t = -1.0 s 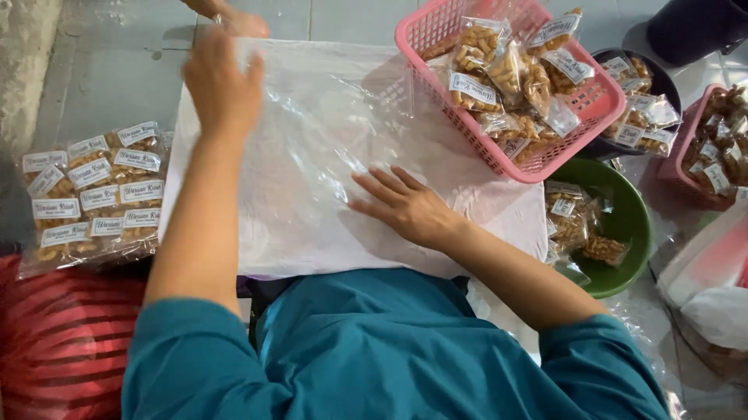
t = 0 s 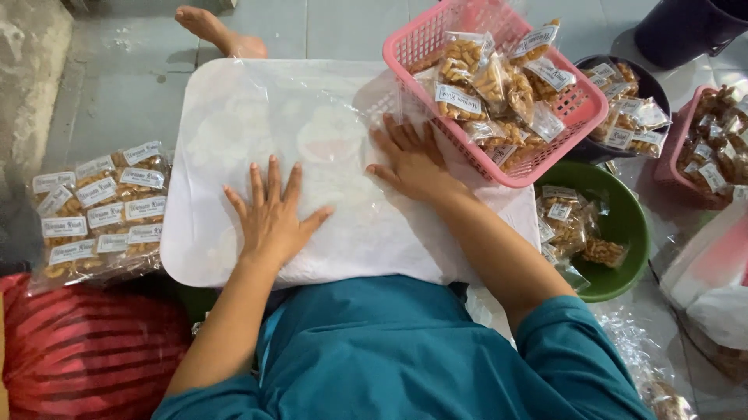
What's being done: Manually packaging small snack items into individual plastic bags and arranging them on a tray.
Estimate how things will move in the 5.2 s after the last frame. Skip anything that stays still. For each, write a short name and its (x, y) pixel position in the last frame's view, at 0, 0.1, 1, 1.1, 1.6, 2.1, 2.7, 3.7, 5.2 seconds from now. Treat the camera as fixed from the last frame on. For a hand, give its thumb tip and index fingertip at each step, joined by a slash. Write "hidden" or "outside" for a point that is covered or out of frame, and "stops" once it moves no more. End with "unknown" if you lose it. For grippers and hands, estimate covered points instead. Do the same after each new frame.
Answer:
clear packet of golden snacks: (465, 97) (465, 97) (487, 88) (496, 76) (445, 74) stops
small snack packet with white label: (491, 136) (491, 136) (491, 136) (491, 136) (488, 124) (465, 125) (359, 160) (357, 166) (358, 188)
left hand: (331, 206)/(296, 167) (343, 208)/(311, 164) (373, 234)/(352, 182) (374, 234)/(352, 183) (375, 237)/(358, 189) (385, 210)/(369, 162) (344, 166)/(339, 149) (338, 199)/(331, 140) (355, 166)/(357, 173)
right hand: (373, 169)/(376, 133) (372, 168)/(376, 131) (522, 67)/(506, 63) (541, 46)/(537, 33) (510, 139)/(493, 115) (467, 129)/(472, 107) (379, 173)/(372, 164) (372, 185)/(374, 159) (351, 203)/(354, 190)

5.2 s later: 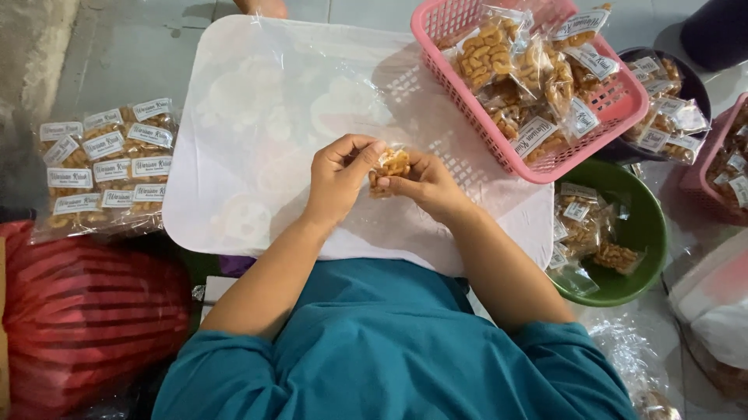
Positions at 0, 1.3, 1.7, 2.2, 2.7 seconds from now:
small snack packet with white label: (389, 169) (382, 170) (381, 171) (384, 175) (390, 186)
left hand: (384, 145)/(385, 153) (377, 140)/(377, 147) (375, 139)/(375, 145) (389, 158)/(379, 148) (386, 180)/(384, 171)
right hand: (374, 183)/(379, 171) (372, 201)/(379, 183) (374, 195)/(378, 184) (386, 170)/(388, 165) (400, 166)/(392, 156)

